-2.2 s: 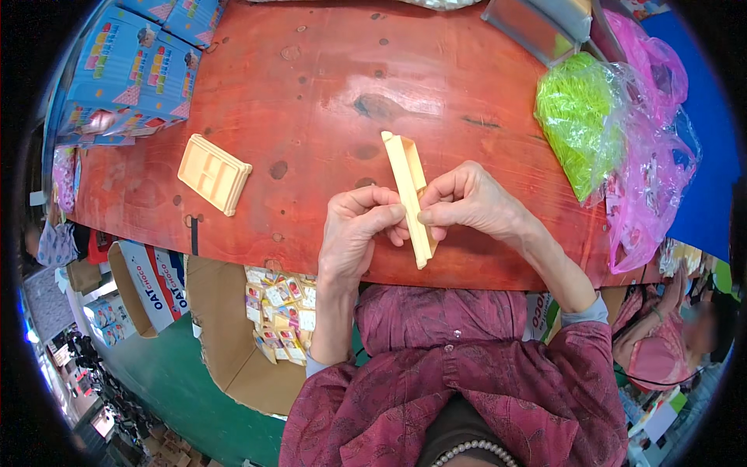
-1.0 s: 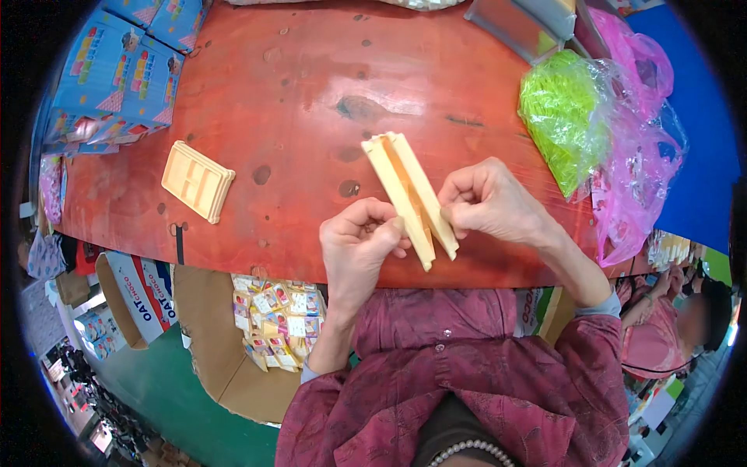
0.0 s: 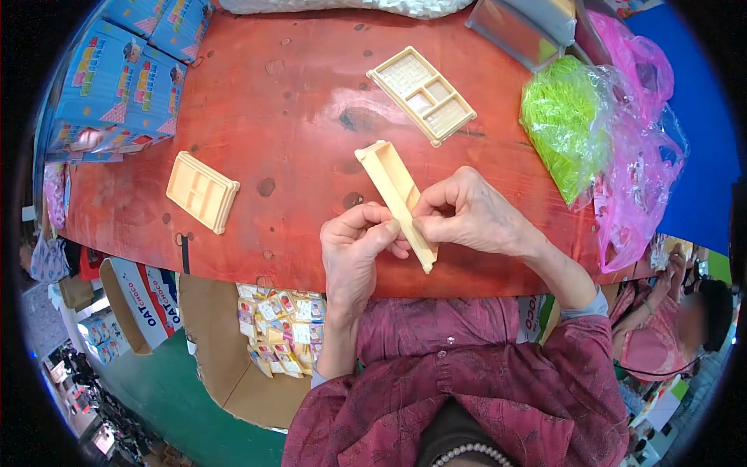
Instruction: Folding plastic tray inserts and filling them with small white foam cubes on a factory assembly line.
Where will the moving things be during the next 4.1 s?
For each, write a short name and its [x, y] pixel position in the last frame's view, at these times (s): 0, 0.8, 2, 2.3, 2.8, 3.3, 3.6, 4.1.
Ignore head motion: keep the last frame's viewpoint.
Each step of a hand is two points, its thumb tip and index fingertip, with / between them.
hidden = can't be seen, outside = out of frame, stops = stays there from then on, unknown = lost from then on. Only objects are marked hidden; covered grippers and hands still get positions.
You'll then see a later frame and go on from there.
beige plastic compartment tray: hidden [400, 178] [368, 107] [368, 107] [360, 102] [361, 123] [361, 113] [352, 99]
beige plastic compartment tray: [396, 204] [356, 208] [353, 222] [340, 219] [320, 189] [309, 181] [301, 180] [267, 144]
left hand: [391, 220]/[397, 217] [337, 224]/[342, 222] [349, 227]/[354, 228] [334, 228]/[340, 229] [311, 217]/[314, 215] [304, 206]/[296, 210] [295, 205]/[285, 209] [249, 162]/[239, 154]
right hand: [427, 227]/[419, 234] [426, 188]/[426, 200] [377, 225]/[374, 239] [365, 225]/[359, 238] [373, 140]/[381, 140] [396, 138]/[401, 151] [401, 146]/[410, 152] [369, 140]/[375, 141]

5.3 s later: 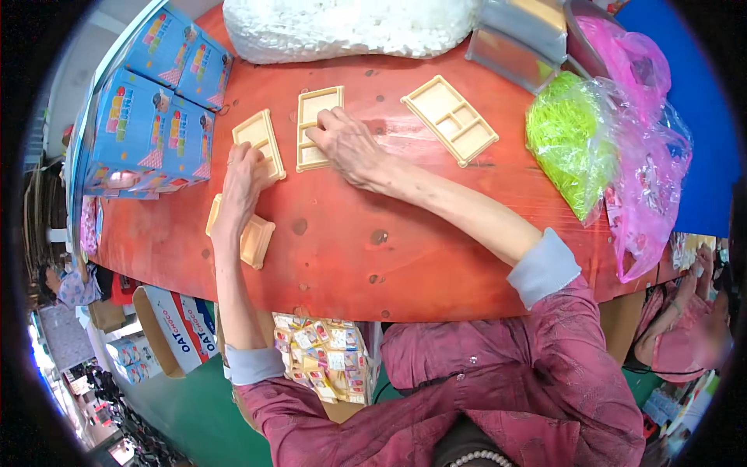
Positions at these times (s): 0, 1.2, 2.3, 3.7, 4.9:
beige plastic compartment tray: [449, 120] [358, 110] stops
beige plastic compartment tray: [259, 146] [262, 125] stops
stack of beige plastic trays: [243, 232] [243, 232] [288, 231] [375, 244] [366, 222]
left hand: [268, 176]/[263, 153] [302, 137]/[294, 111] [247, 236]/[237, 223] [385, 241]/[368, 213] [410, 259]/[403, 250]
right hand: [330, 140]/[324, 137] [341, 106]/[347, 111] [323, 204]/[329, 200] [407, 253]/[404, 262] [423, 242]/[418, 248]

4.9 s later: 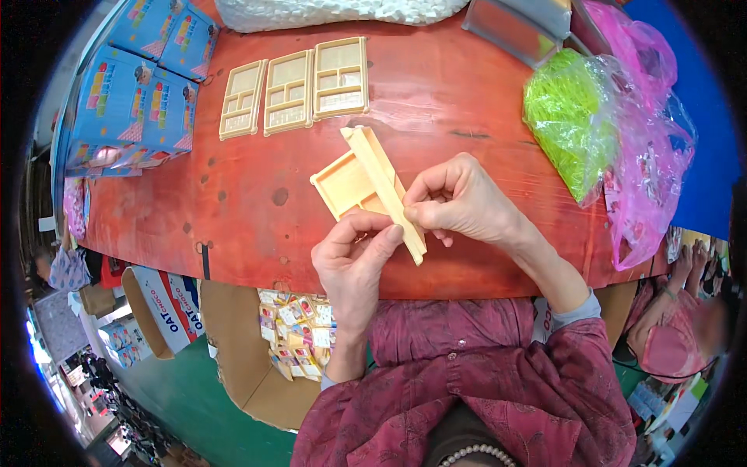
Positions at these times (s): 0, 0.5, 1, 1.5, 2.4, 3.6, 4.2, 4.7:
beige plastic compartment tray: [389, 193] [394, 201] [394, 202] [430, 169] [400, 72] stops
beige plastic compartment tray: [382, 196] [389, 204] [388, 205] [374, 186] [347, 181] [363, 196] [266, 181] [248, 190]
left hand: [394, 232]/[387, 222] [393, 224]/[396, 220] [396, 226]/[398, 224] [381, 227]/[383, 225] [351, 214]/[352, 214] [365, 204]/[332, 169] [282, 230]/[281, 212] [233, 208]/[227, 199]
right hand: [409, 213]/[403, 220] [414, 212]/[409, 220] [413, 214]/[410, 224] [457, 183]/[450, 191] [385, 215]/[392, 216] [397, 212]/[402, 225] [304, 232]/[317, 230] [385, 262]/[383, 250]

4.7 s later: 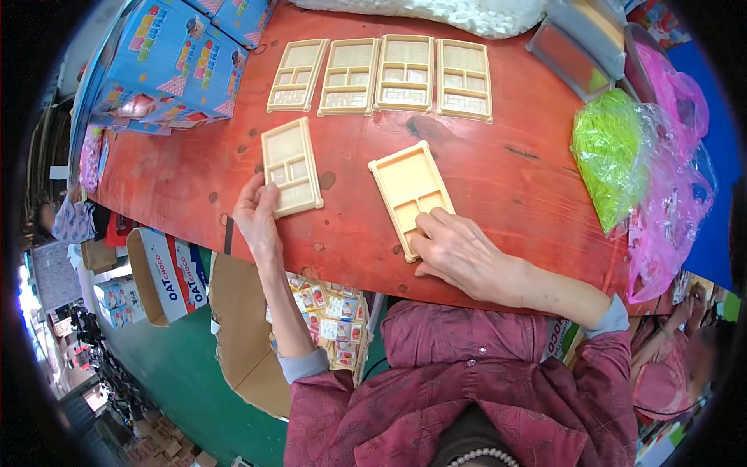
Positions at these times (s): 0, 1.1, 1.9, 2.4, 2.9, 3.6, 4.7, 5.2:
stack of beige plastic trays: [412, 198] [412, 198] [412, 198] [412, 198] [444, 193] [437, 212] [438, 225] [437, 232]
beige plastic compartment tray: [291, 167] [283, 143] stops
beige plastic compartment tray: hidden hidden [377, 163] [340, 145] [345, 153] stops
left hand: [270, 182]/[265, 173] [301, 194]/[297, 181] [412, 254]/[388, 226] [422, 254]/[415, 235] [429, 243]/[415, 218] [417, 203]/[433, 181] [430, 211]/[431, 183] [440, 212]/[442, 190]
right hand: [426, 262]/[427, 250] [419, 258]/[422, 254] [361, 246]/[362, 236] [326, 202]/[319, 191] [463, 175]/[468, 167] [465, 194]/[464, 188] [458, 254]/[455, 253] [464, 240]/[460, 250]

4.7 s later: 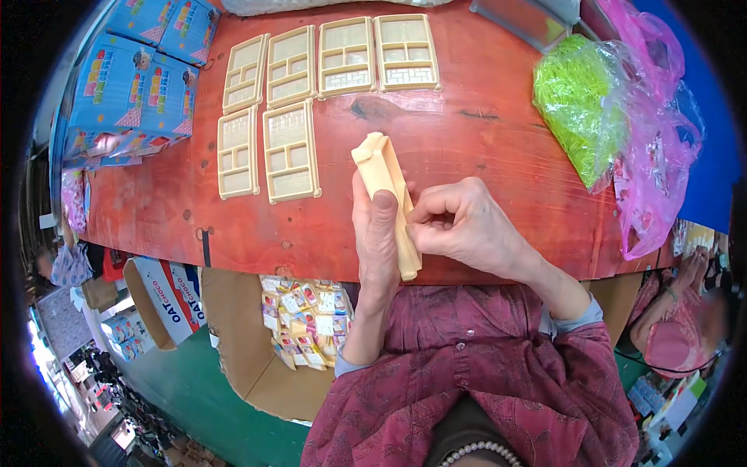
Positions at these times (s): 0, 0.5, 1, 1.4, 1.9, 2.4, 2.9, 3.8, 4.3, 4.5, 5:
stack of beige plastic trays: [389, 204] [391, 212] [438, 212] [493, 201] stops
beige plastic compartment tray: hidden hidden [468, 163] [465, 166] [428, 179] [418, 193] [415, 193] [426, 136] [426, 136] [426, 136] [429, 149]
beige plastic compartment tray: hidden hidden [459, 167] [456, 170] [418, 184] [411, 197] [405, 201] [351, 172] [353, 162] [353, 161] [343, 150]
left hand: [375, 191]/[383, 162] [389, 191]/[396, 168] [427, 203]/[427, 178] [432, 208]/[432, 200] [417, 209]/[421, 203] [410, 214]/[415, 213] [399, 216]/[404, 216] [325, 175]/[333, 184] [362, 191]/[368, 195] [364, 192]/[367, 196] [344, 197]/[345, 199]
right hand: [417, 231]/[415, 231] [421, 215]/[419, 227] [478, 166]/[472, 179] [475, 182]/[472, 192] [443, 203]/[441, 212] [433, 210]/[430, 219] [442, 212]/[437, 220] [411, 179]/[415, 177] [385, 191]/[381, 197] [382, 194]/[380, 199] [431, 175]/[426, 145]

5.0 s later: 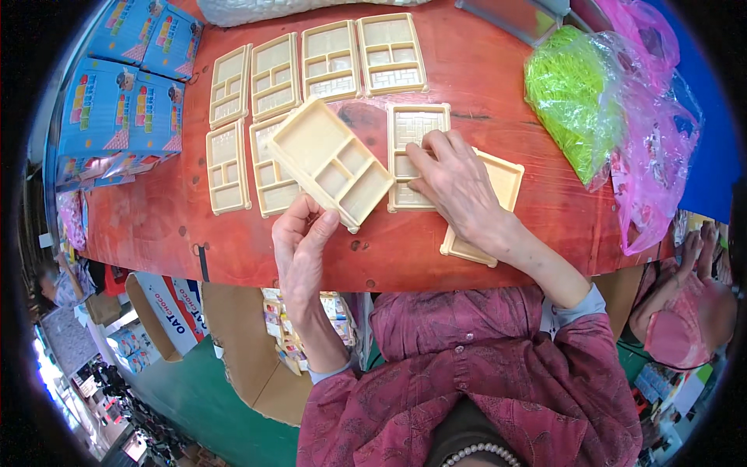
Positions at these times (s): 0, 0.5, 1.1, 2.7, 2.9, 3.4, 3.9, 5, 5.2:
stack of beige plastic trays: [488, 207] [488, 207] [488, 207] [526, 217] [510, 224] [257, 241] [168, 229] [144, 187] [144, 187]
beige plastic compartment tray: [418, 156] [430, 155] [411, 151] [403, 147] stops
beige plastic compartment tray: [330, 162] [358, 155] [349, 156] [337, 155] stops
clear bag of white foam cubes: [303, 8] [303, 8] [303, 8] [303, 8] [303, 8] [303, 8] [303, 8] outside outside
left hand: [334, 210]/[335, 212] [316, 193]/[315, 189] [351, 181]/[359, 157] [468, 242]/[469, 222] [478, 249]/[474, 238] [252, 269]/[258, 257] [171, 245]/[178, 235] outside outside
right hand: [423, 181]/[415, 151] [432, 179]/[431, 158] [414, 177]/[410, 153] [486, 270]/[496, 260] [486, 275]/[493, 267] [465, 250]/[466, 237] [462, 225]/[457, 216] outside outside

